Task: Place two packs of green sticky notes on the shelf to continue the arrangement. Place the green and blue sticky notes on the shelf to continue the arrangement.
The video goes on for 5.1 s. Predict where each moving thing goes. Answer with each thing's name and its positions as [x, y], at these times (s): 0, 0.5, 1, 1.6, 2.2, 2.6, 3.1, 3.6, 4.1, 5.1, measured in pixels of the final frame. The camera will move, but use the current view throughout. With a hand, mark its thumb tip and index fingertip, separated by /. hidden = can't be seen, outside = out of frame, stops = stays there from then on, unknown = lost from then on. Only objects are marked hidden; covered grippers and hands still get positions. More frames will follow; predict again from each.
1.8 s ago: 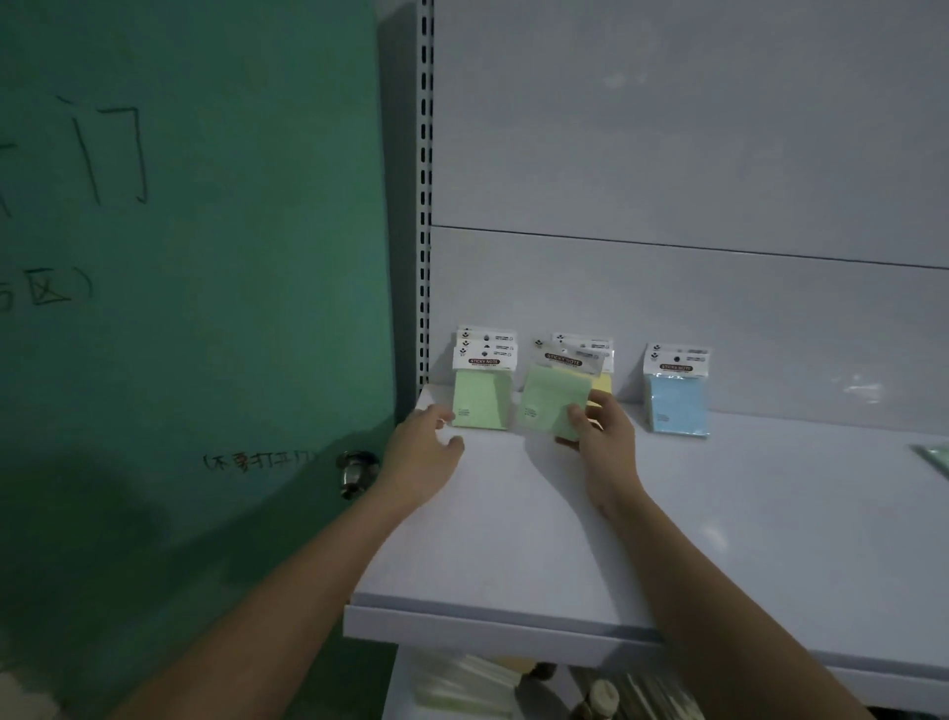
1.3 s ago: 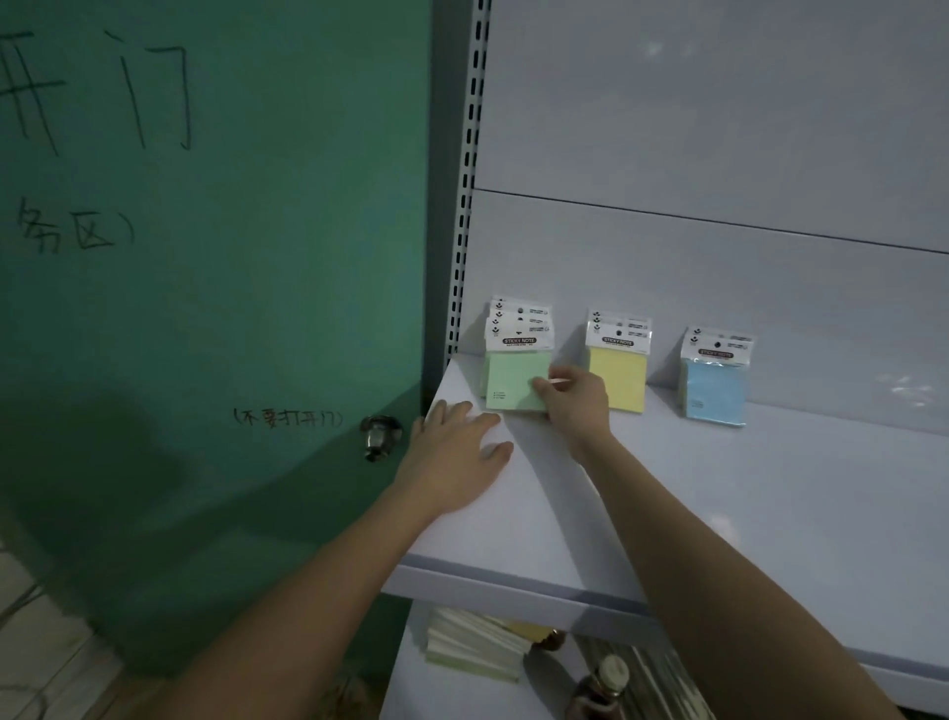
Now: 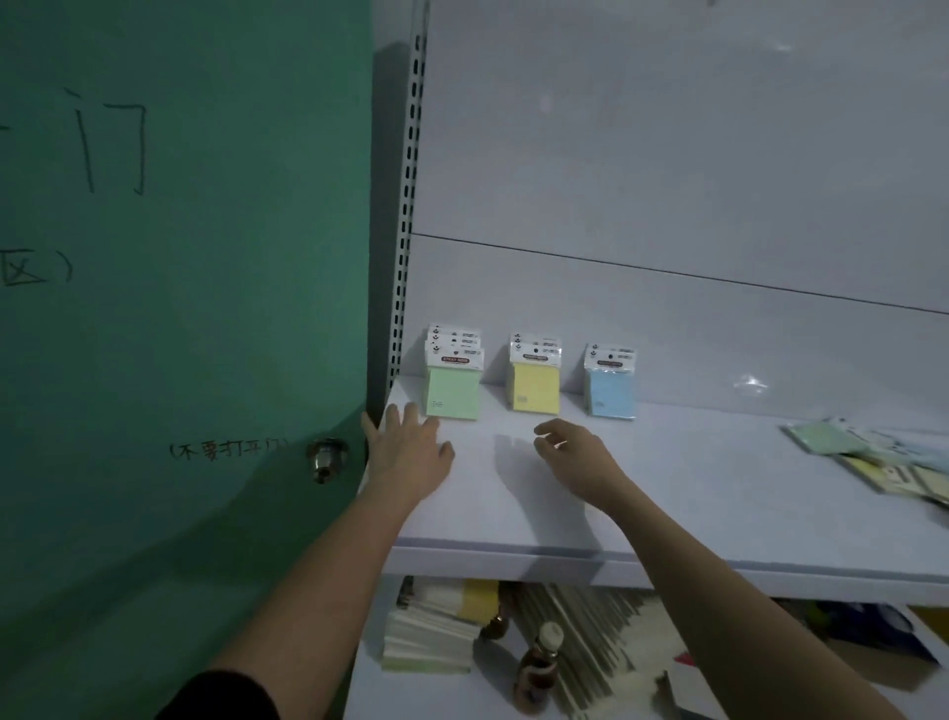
green sticky note pack: [824, 438] [824, 438] [824, 438] [836, 439] [813, 432] [842, 429] [818, 493] [643, 520] [584, 430] [548, 399]
blue sticky note pack: hidden [945, 461] [945, 461] [942, 453] [925, 434] [921, 418] [826, 445] [680, 464] [632, 406] [615, 394]
left hand: [449, 441]/[433, 425] [810, 525]/[755, 495] outside/[904, 494] [835, 438]/[822, 415] [830, 442]/[802, 420] [861, 449]/[840, 433] [854, 531]/[816, 510] [678, 576]/[631, 544] [591, 463]/[573, 432] [545, 424]/[532, 396]
right hand: [540, 438]/[536, 430] [840, 542]/[811, 522] outside outside outside outside [903, 448]/[890, 440] [747, 479]/[739, 459] [668, 420]/[662, 405] [642, 383]/[640, 376]

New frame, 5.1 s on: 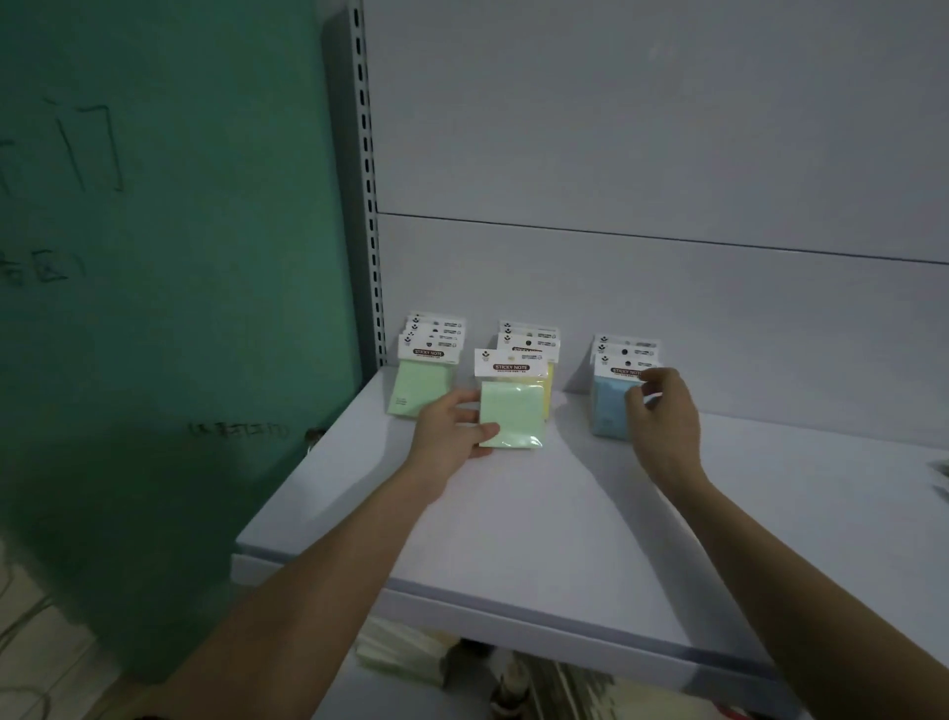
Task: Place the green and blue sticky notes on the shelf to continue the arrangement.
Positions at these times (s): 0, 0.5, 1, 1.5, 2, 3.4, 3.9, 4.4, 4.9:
green sticky note pack: [512, 402] [413, 393] [422, 388] stops
green sticky note pack: outside outside outside outside outside outside outside outside [661, 644]
blue sticky note pack: outside outside outside outside outside outside outside outside [779, 552]
left hand: [496, 433]/[487, 399] [394, 421]/[394, 388] [394, 404]/[388, 382] [404, 393]/[377, 374] [812, 519]/[751, 489] outside outside outside/[948, 593] outside/[620, 669]
right hand: [637, 388]/[640, 378] [466, 454]/[477, 429] [466, 452]/[474, 428] [494, 435]/[500, 435] [916, 558]/[894, 574] outside outside outside [836, 570]/[818, 541]

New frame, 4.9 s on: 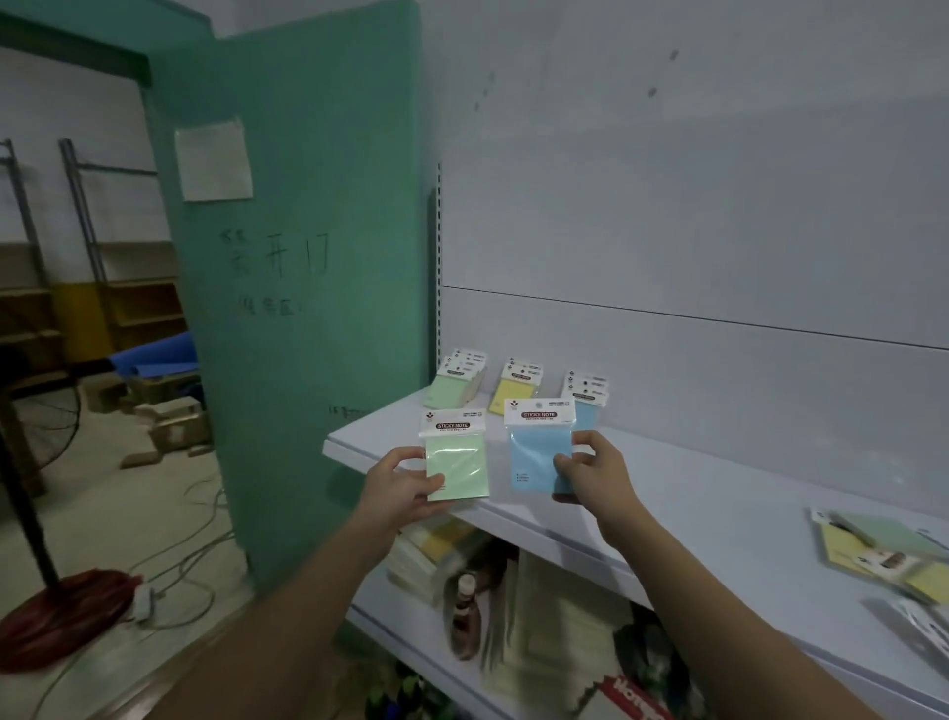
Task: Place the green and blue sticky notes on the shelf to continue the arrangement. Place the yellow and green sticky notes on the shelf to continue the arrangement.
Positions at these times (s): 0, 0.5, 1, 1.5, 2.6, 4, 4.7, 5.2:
green sticky note pack: [455, 456] [449, 425] [438, 398] [444, 393] stops
blue sticky note pack: [540, 447] [527, 425] [487, 400] [484, 397] [573, 420] stops
green sticky note pack: [928, 626] [928, 626] [928, 626] [928, 626] [928, 626] [928, 626] [928, 626] outside
left hand: [445, 484]/[434, 458] [439, 444]/[431, 428] [425, 410]/[422, 395] [428, 401]/[430, 388] [521, 446]/[528, 435] [525, 436]/[525, 433] [858, 610]/[840, 582] [862, 561]/[857, 540]
right hand: [561, 456]/[564, 447] [542, 433]/[548, 428] [501, 409]/[504, 404] [499, 410]/[503, 402] [586, 427]/[598, 426] [598, 449]/[605, 443] outside outside

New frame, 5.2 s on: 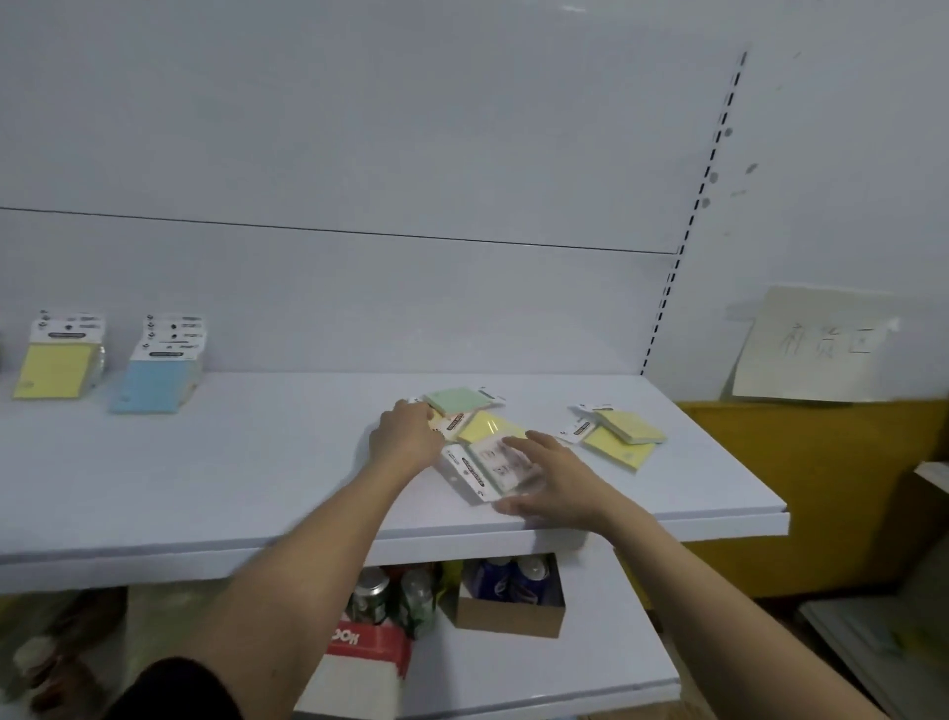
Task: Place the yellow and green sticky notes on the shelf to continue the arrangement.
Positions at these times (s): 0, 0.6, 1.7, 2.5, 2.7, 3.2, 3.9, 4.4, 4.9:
yellow sticky note pack: [443, 423] [448, 430] [284, 433] outside outside outside [58, 373] [42, 367] [35, 370]
green sticky note pack: [495, 466] [481, 412] [408, 385] outside [42, 422] [63, 385] [97, 375] [85, 373] outside
left hand: [431, 432]/[432, 414] [428, 394]/[425, 400] [285, 465]/[276, 422] outside outside outside [16, 393]/[18, 362] outside outside
right hand: [494, 505]/[503, 435] [500, 413]/[487, 416] [443, 404]/[431, 386] [17, 466]/[19, 451] [67, 435]/[63, 424] [83, 402]/[74, 390] [113, 394]/[108, 383] [105, 394]/[99, 383] outside

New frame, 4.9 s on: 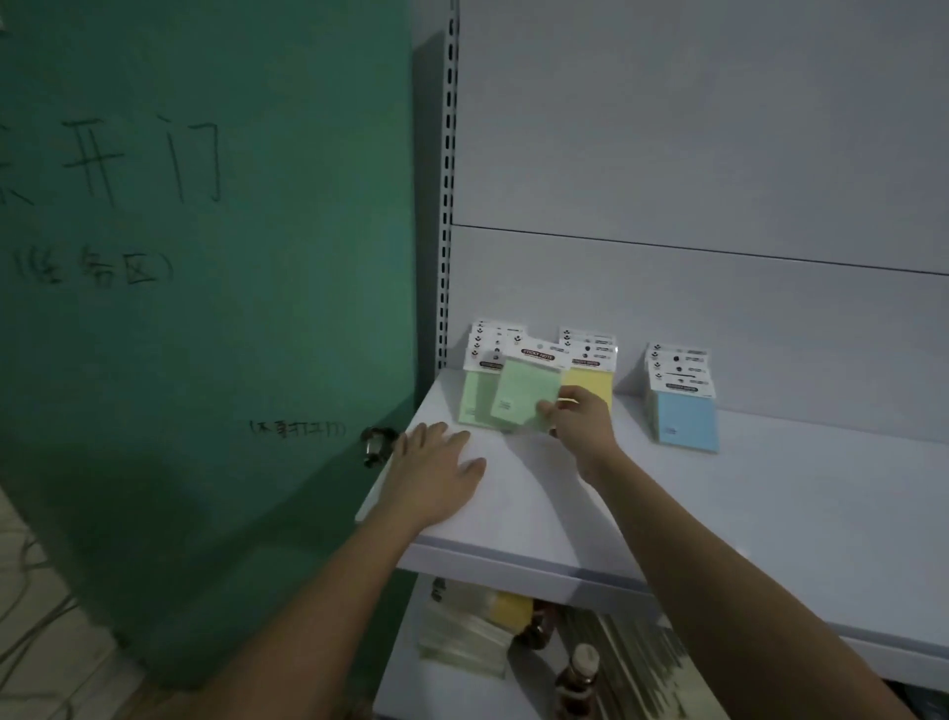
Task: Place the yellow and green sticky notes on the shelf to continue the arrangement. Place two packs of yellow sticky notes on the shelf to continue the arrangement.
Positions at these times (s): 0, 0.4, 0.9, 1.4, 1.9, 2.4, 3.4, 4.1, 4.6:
green sticky note pack: [528, 384] [487, 397] stops
yellow sticky note pack: outside outside outside outside outside outside outside outside [870, 535]
left hand: [476, 455]/[465, 428] [461, 451]/[443, 435] [455, 448]/[442, 428] [621, 493]/[591, 462] outside outside outside outside outside/[887, 547]
right hand: [543, 407]/[548, 397] [503, 411]/[506, 399] [519, 406]/[515, 411] [727, 510]/[719, 501] outside outside outside outside outside

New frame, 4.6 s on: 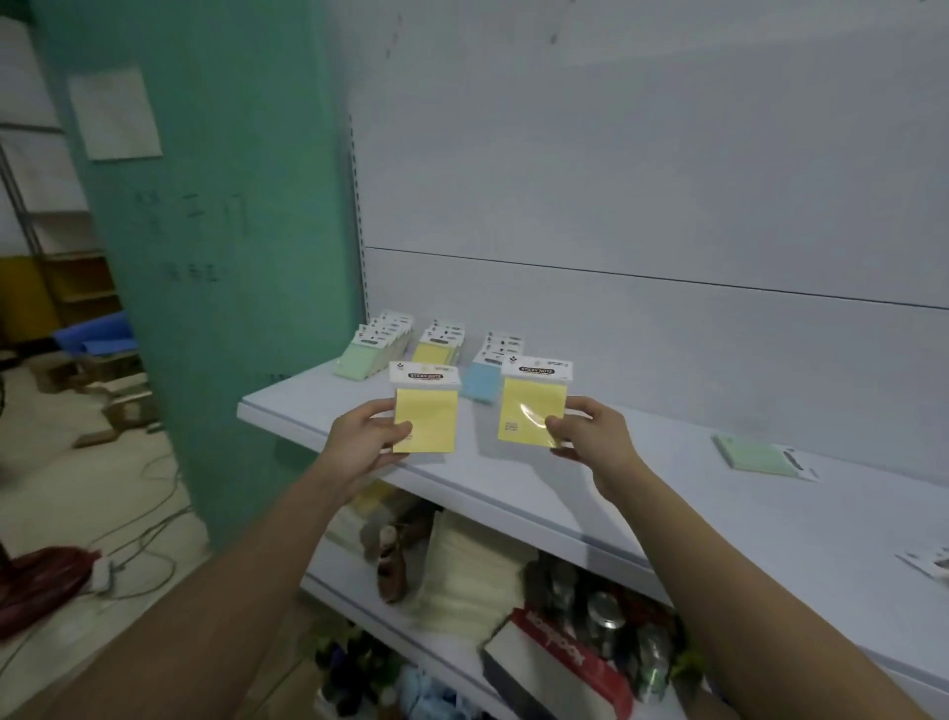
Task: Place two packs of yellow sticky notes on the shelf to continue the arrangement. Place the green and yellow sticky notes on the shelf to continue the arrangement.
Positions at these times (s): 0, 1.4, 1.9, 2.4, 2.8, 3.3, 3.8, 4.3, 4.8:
yellow sticky note pack: [426, 411] [367, 364] [403, 371] [420, 367] stops
yellow sticky note pack: [534, 402] [410, 351] [395, 338] hidden hidden hidden hidden hidden hidden
yellow sticky note pack: outside outside outside outside outside outside outside outside [928, 517]
left hand: [410, 429]/[406, 407] [347, 369]/[354, 353] [384, 377]/[386, 361] [399, 371]/[403, 355] [399, 369]/[402, 356] [452, 395]/[463, 384] [674, 511]/[675, 501] [723, 458]/[722, 437] [761, 466]/[738, 433]
right hand: [550, 425]/[549, 407] [428, 368]/[438, 369] [422, 398]/[424, 399] [441, 398]/[449, 381] [440, 399]/[459, 385] [515, 425]/[521, 434] [875, 587]/[869, 597] outside [944, 512]/outside

